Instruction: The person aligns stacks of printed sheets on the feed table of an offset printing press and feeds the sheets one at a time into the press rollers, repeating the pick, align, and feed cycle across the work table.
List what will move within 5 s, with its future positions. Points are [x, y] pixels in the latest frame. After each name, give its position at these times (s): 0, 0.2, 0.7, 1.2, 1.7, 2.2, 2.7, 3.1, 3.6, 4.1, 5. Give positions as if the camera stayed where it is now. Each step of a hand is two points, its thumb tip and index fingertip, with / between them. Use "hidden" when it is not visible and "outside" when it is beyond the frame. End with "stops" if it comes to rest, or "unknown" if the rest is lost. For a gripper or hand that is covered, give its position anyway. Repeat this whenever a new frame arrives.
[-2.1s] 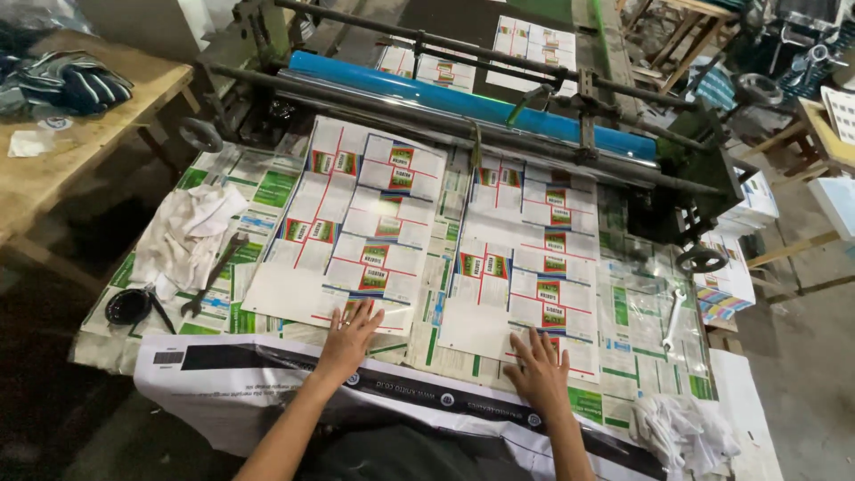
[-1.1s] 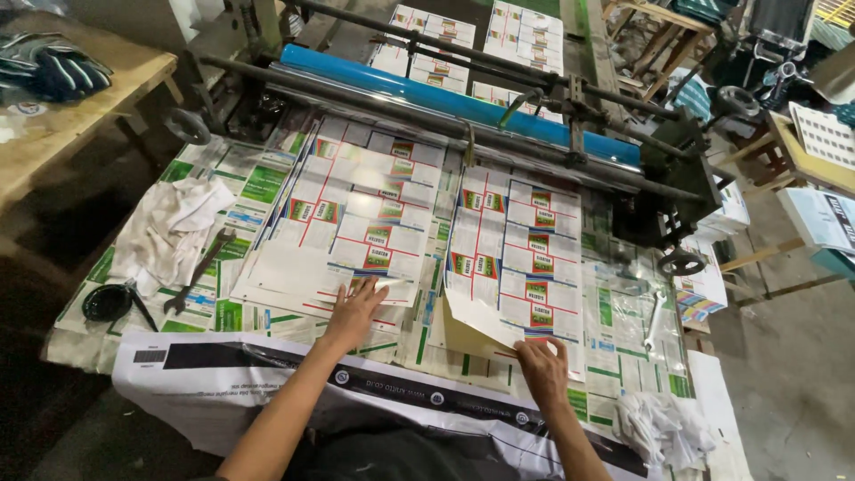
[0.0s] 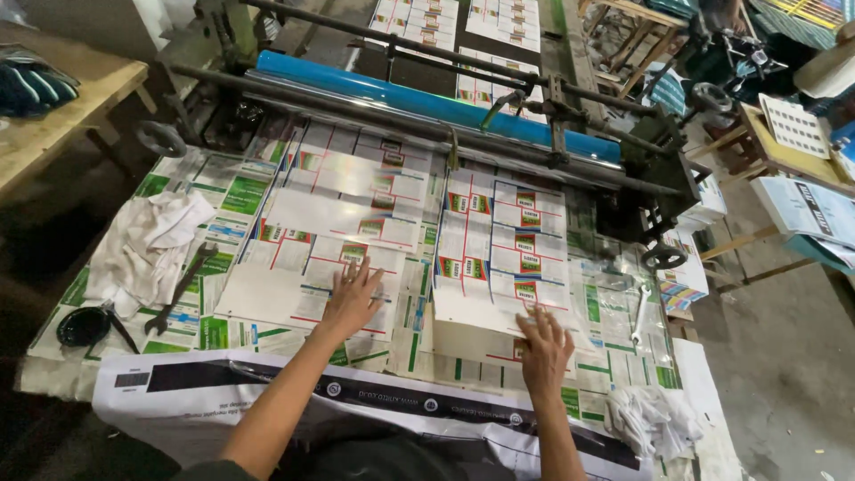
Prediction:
printed label sheet: [504, 251] [509, 260] [502, 285] [513, 279] [513, 251] [510, 91] stops
printed label sheet: [314, 278] [314, 278] [320, 294] [348, 268] [345, 264] [366, 271] [368, 252] [349, 240] [361, 209] [437, 96] [437, 96]
printed label sheet: hidden hidden hidden hidden [507, 343] [507, 343] [514, 288] [511, 274] [513, 257] [513, 265] [517, 249]
printed label sheet: hidden hidden hidden hidden hidden hidden hidden hidden [331, 289] [331, 289] [367, 247]
left hand: [381, 303]/[381, 269] [370, 344]/[369, 297] [361, 331]/[361, 314] [357, 336]/[371, 314] [358, 334]/[369, 308] [353, 310]/[359, 287] [360, 344]/[365, 320] [364, 308]/[371, 288] [373, 286]/[378, 263] [375, 340]/[372, 301] [351, 329]/[358, 308]
right hand: [524, 342]/[518, 321] [523, 338]/[520, 314] [504, 361]/[501, 336] [497, 355]/[497, 329] [488, 323]/[501, 295] [478, 342]/[494, 304] [494, 366]/[501, 336] [497, 360]/[502, 326] [517, 345]/[518, 343] [504, 366]/[495, 337] [493, 318]/[491, 295]

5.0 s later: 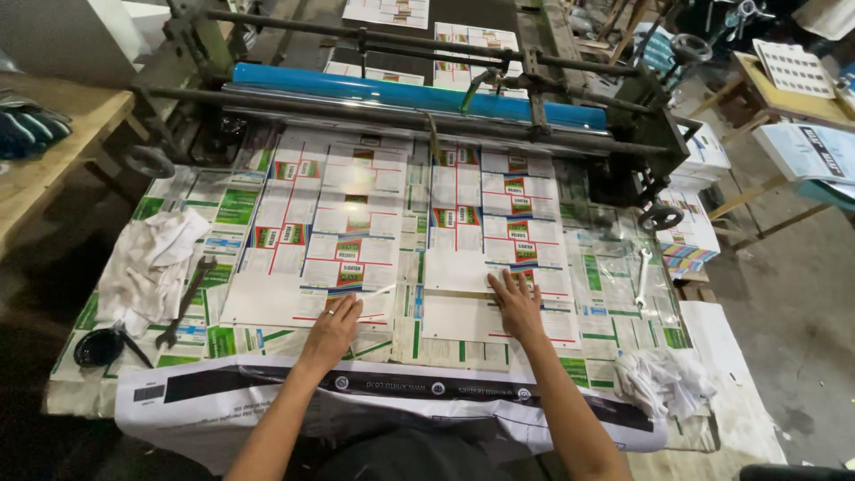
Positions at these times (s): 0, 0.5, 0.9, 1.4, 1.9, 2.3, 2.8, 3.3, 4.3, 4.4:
printed label sheet: [497, 220] [460, 67] stops
printed label sheet: [325, 230] [307, 218] [321, 225] [325, 237] [327, 212] [332, 166] stops
printed label sheet: [497, 321] [497, 321] [486, 257] [490, 258] [487, 249] [485, 224] [482, 247] [488, 222] [444, 59] [444, 59]
printed label sheet: hidden hidden hidden hidden [301, 295] [301, 295] [314, 262] [320, 238] [320, 224] [327, 222]
printed label sheet: hidden hidden hidden hidden hidden hidden hidden [500, 325] [500, 325] [502, 270]
left hand: [352, 322]/[357, 301] [354, 319]/[360, 297] [363, 319]/[369, 296] [364, 316]/[371, 296] [368, 286]/[374, 267] [371, 294]/[371, 256] [366, 339]/[366, 306] [359, 318]/[357, 309] [363, 328]/[369, 304] [365, 320]/[372, 297]
right hand: [494, 296]/[489, 274] [483, 334]/[491, 295] [489, 339]/[492, 309] [499, 340]/[497, 318] [510, 333]/[507, 328] [511, 295]/[517, 291] [496, 343]/[490, 319] [491, 305]/[488, 284] [487, 344]/[491, 308] [489, 341]/[494, 309]

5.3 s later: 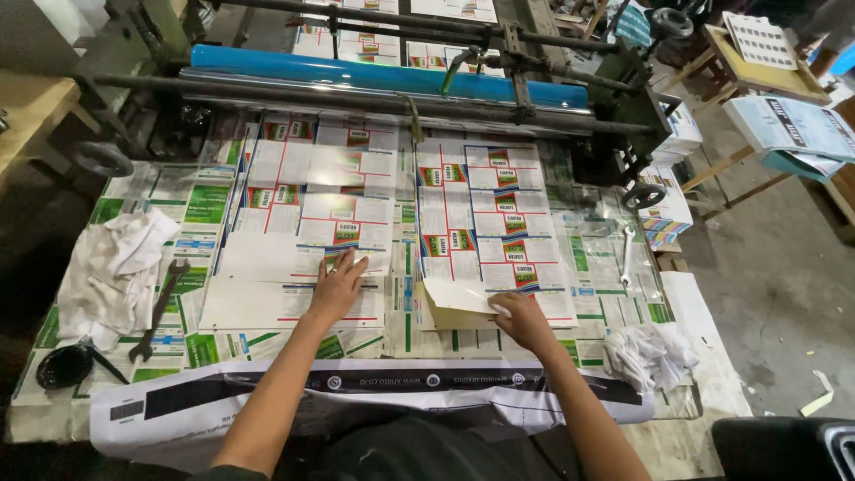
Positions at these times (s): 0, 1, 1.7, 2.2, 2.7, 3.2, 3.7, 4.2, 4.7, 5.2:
printed label sheet: [311, 200] [359, 27] [359, 27] [359, 27] [359, 27] [359, 27] [359, 27] [359, 27] hidden hidden
printed label sheet: [489, 230] [485, 222] [484, 206] [466, 45] stops
printed label sheet: [287, 305] [303, 245] [307, 220] [304, 209] [313, 228] [305, 220] [331, 172] stops
printed label sheet: hidden hidden [497, 286] [497, 286] [503, 256] [496, 249] [497, 227] [492, 234] [489, 226] [481, 210]
printed label sheet: hidden hidden hidden hidden hidden [287, 302] [287, 302] [302, 259] [304, 234] [302, 227]
left hand: [361, 280]/[366, 259] [351, 323]/[345, 289] [345, 300]/[337, 298] [342, 304]/[344, 282] [352, 314]/[353, 289] [351, 286]/[353, 264] [351, 264]/[350, 239] [353, 328]/[346, 285] [345, 306]/[344, 301] [350, 319]/[350, 294]
right hand: [497, 317]/[490, 301] [487, 310]/[480, 286] [485, 281]/[477, 259] [469, 295]/[475, 252] [493, 314]/[488, 298] [499, 321]/[497, 298] [505, 299]/[502, 281] [482, 324]/[478, 300] [478, 306]/[474, 283] [475, 282]/[474, 261]

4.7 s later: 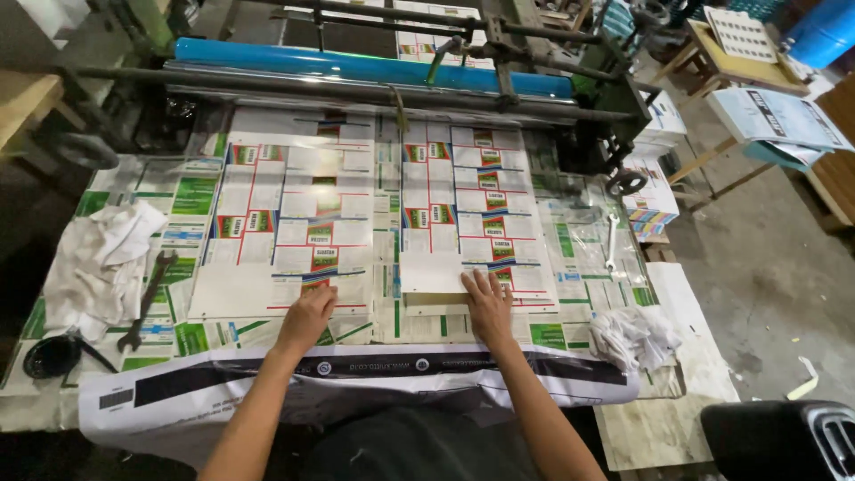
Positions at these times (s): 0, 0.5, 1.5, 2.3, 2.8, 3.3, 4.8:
printed label sheet: [473, 214] [463, 198] [399, 12] stops
printed label sheet: [290, 224] [286, 217] [292, 199] [282, 175] outside stops
printed label sheet: hidden [479, 296] [475, 245] [468, 207] [463, 210] [471, 218] [422, 0]
printed label sheet: hidden hidden hidden [271, 267] [271, 267] [283, 237] [280, 211]
left hand: [335, 299]/[334, 294] [340, 312]/[340, 288] [340, 294]/[345, 273] [346, 263]/[347, 243] [354, 315]/[341, 271] [340, 312]/[339, 295] [332, 317]/[338, 296]
right hand: [467, 298]/[464, 275] [464, 274]/[463, 253] [472, 318]/[471, 284] [488, 290]/[484, 283] [493, 286]/[490, 286] [478, 309]/[471, 287] [460, 333]/[461, 287]

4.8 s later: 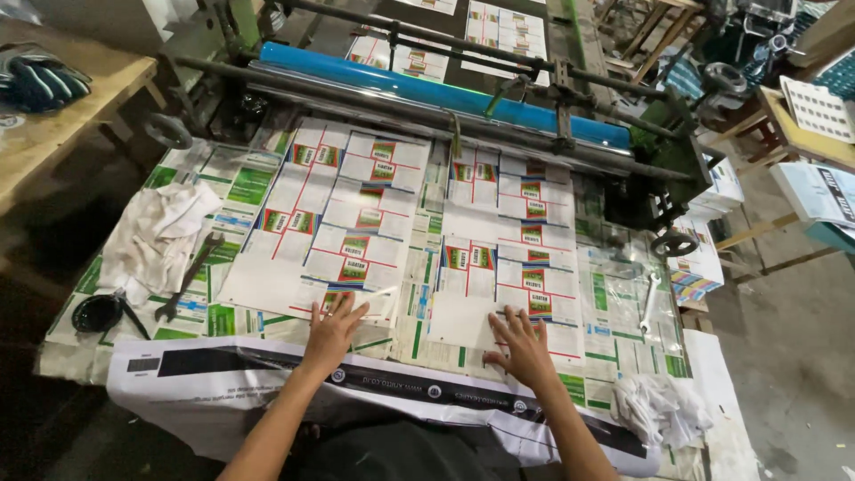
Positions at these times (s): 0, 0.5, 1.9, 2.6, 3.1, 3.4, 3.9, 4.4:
printed label sheet: [334, 220] [341, 213] [402, 35] stops
printed label sheet: [506, 297] [513, 270] [516, 258] [516, 220] [520, 187] stops
printed label sheet: hidden [309, 305] [325, 253] [334, 220] [330, 217] [337, 225] [341, 213] [345, 195]
printed label sheet: hidden hidden hidden [524, 301] [524, 301] [524, 301] [512, 264] [514, 239]
left hand: [359, 325]/[368, 306] [374, 296]/[379, 280] [365, 330]/[370, 301] [365, 318]/[372, 287] [362, 301]/[370, 271] [371, 316]/[375, 292] [380, 298]/[384, 277] [382, 282]/[387, 260]
right hand: [484, 363]/[492, 316] [492, 350]/[496, 317] [501, 345]/[493, 321] [490, 295]/[486, 274] [483, 346]/[484, 295] [490, 344]/[492, 308] [498, 353]/[493, 306] [507, 319]/[500, 300]

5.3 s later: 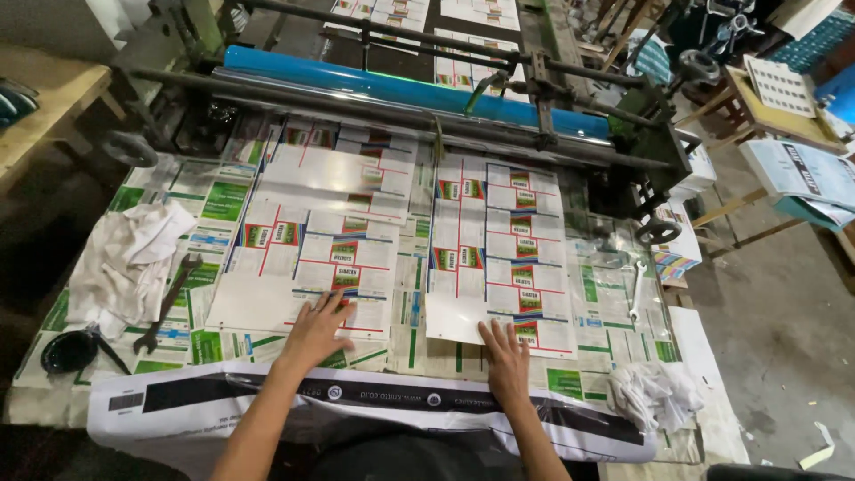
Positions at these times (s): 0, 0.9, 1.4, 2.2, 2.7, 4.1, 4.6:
printed label sheet: [498, 251] [490, 220] [472, 63] stops
stack of printed sheets: [310, 267] [314, 233] [317, 228] [363, 248] [487, 261] [491, 252] [496, 258]
printed label sheet: hidden hidden hidden [247, 232] [247, 232] [332, 233] [339, 212]
left hand: [351, 350]/[353, 304] [328, 321]/[333, 307] [273, 303]/[241, 282] [251, 319]/[229, 293] [308, 340]/[299, 296] [327, 335]/[338, 309] [344, 296]/[351, 274]
right hand: [488, 349]/[480, 323] [465, 291]/[472, 269] [392, 288]/[404, 291] [436, 312]/[444, 300] [550, 332]/[560, 324] [500, 353]/[495, 329] [506, 353]/[502, 332]

